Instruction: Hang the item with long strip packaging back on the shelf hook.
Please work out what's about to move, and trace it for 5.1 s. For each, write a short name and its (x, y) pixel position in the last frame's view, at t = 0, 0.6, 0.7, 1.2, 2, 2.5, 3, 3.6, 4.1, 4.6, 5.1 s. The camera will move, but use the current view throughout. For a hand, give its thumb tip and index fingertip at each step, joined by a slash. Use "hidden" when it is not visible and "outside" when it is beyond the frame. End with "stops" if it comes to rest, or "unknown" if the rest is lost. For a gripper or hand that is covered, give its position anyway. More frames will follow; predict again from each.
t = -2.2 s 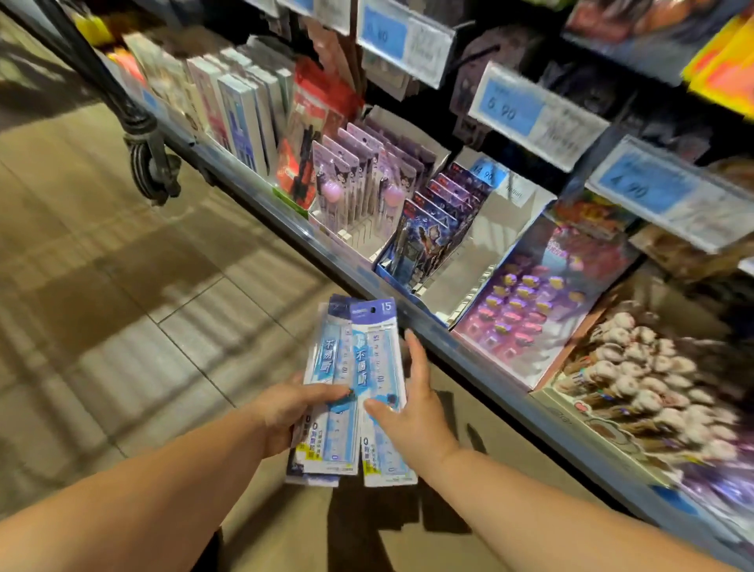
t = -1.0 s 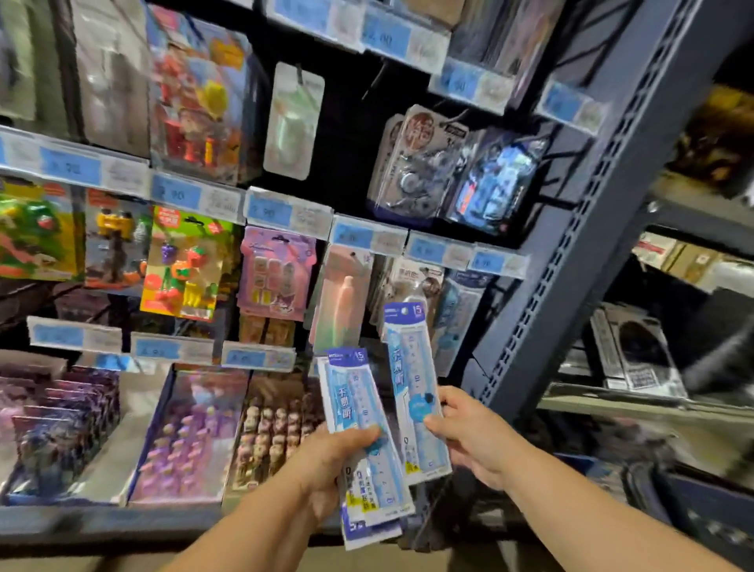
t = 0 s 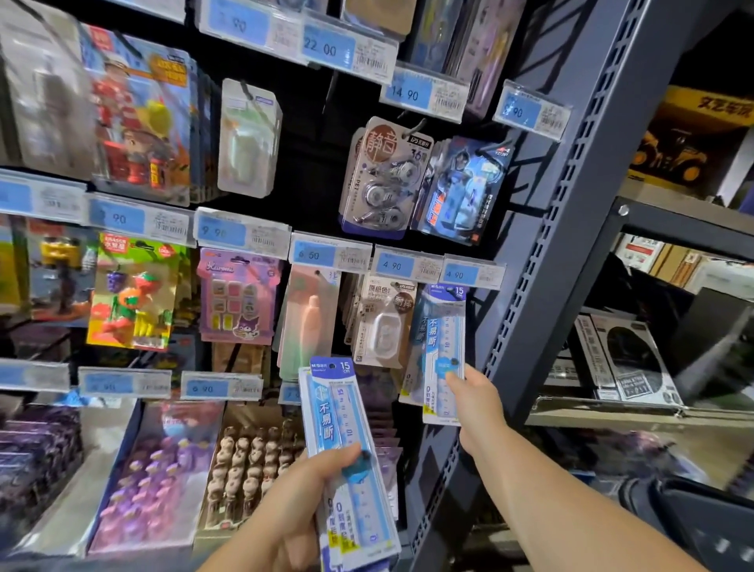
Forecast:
blue packaged ruler: (444, 354) (427, 346) (427, 346) (427, 346) (427, 346) hidden hidden hidden hidden hidden hidden
blue packaged ruler: (351, 462) (321, 455) (316, 464) (287, 458) (329, 399) (440, 365) (440, 354) (425, 344) (425, 344) hidden hidden
blue packaged ruler: hidden hidden hidden hidden (270, 460) (297, 453) (323, 457) (316, 458) (368, 404) (449, 363) (444, 357)
blue packaged ruler: hidden hidden hidden hidden hidden hidden hidden hidden (303, 463) (318, 467) (323, 469)
left hand: (370, 460)/(372, 451) (337, 439)/(343, 425) (331, 440)/(340, 429) (280, 411)/(313, 414) (293, 421)/(308, 424) (276, 403)/(315, 418) (288, 408)/(334, 419) (290, 413)/(327, 414) (297, 417)/(317, 419) (303, 413)/(328, 413) (299, 411)/(334, 418)
right hand: (448, 372)/(444, 361) (329, 463)/(340, 434) (326, 481)/(335, 440) (300, 468)/(315, 440) (337, 409)/(328, 401) (442, 375)/(437, 369) (441, 361)/(442, 362) (314, 440)/(335, 427) (372, 387)/(370, 385) (457, 354)/(461, 354) (456, 350)/(458, 350)

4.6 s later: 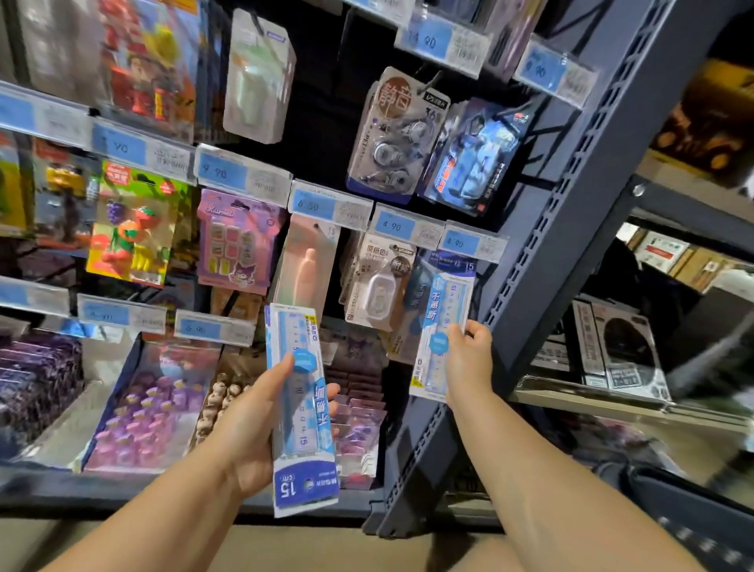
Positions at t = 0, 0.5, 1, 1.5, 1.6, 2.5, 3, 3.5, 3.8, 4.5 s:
blue packaged ruler: (443, 328) (439, 323) (433, 307) (425, 300) (425, 300) (425, 300) (425, 300) (425, 300) hidden hidden
blue packaged ruler: (303, 408) (307, 410) (310, 408) (333, 407) (329, 408) (313, 412) (332, 373) (389, 331) (439, 322) (435, 317)
blue packaged ruler: hidden hidden hidden hidden hidden (261, 396) (253, 389) (259, 383) (268, 385) (278, 387)
left hand: (293, 356)/(318, 360) (289, 354)/(323, 365) (287, 358)/(323, 364) (307, 363)/(338, 371) (303, 365)/(334, 375) (298, 407)/(301, 392) (287, 376)/(291, 377) (292, 357)/(304, 358) (289, 344)/(315, 362) (279, 336)/(308, 345)
right hand: (453, 323)/(457, 323) (453, 319)/(455, 320) (428, 323)/(443, 315) (326, 354)/(347, 331) (325, 350)/(345, 327) (330, 382)/(333, 357) (352, 357)/(368, 369) (394, 350)/(387, 341) (437, 340)/(433, 331) (431, 330)/(429, 334)

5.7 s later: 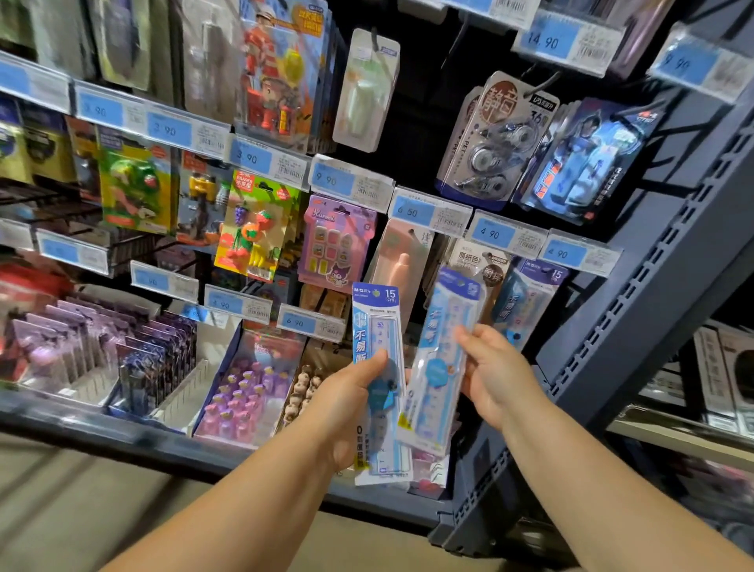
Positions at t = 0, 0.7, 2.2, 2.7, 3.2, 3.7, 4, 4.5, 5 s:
blue packaged ruler: (441, 360) (538, 344) (528, 308) (528, 308) hidden hidden hidden hidden hidden
blue packaged ruler: (379, 383) (378, 394) (395, 388) (454, 355) (540, 341) (531, 342) (522, 339) (525, 319) hidden
left hand: (387, 353)/(407, 364) (400, 374)/(404, 373) (403, 357)/(417, 370) (449, 375)/(454, 367) (452, 386)/(462, 378) (446, 245)/(438, 227) (429, 218)/(426, 185) (396, 189)/(402, 167) (337, 153)/(341, 152)
right hand: (452, 330)/(448, 333) (554, 322)/(540, 322) (440, 353)/(447, 361) (456, 376)/(447, 356) (539, 354)/(537, 339) (535, 352)/(532, 337) (528, 349)/(523, 345) (515, 325)/(532, 310) (511, 233)/(511, 224)

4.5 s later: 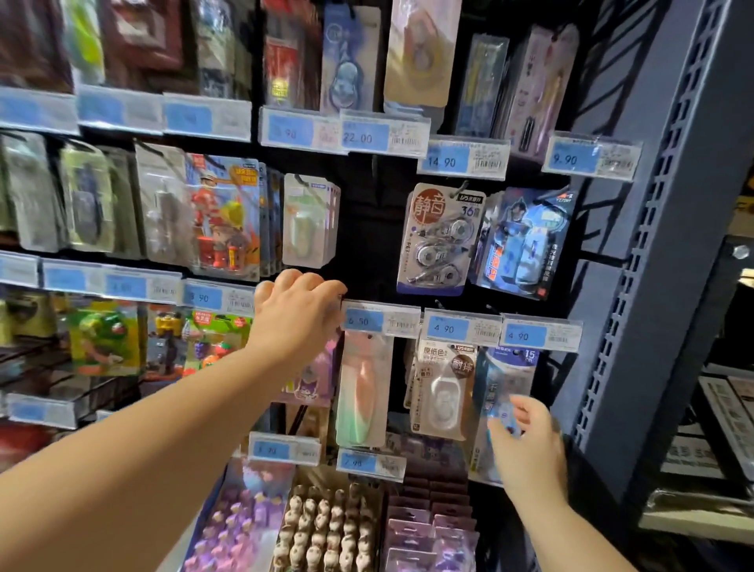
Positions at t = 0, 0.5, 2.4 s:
left hand: (339, 302)/(344, 279) (278, 279)/(285, 275) (237, 141)/(232, 159)
right hand: (493, 416)/(508, 396) (458, 326)/(456, 318) (309, 128)/(347, 147)

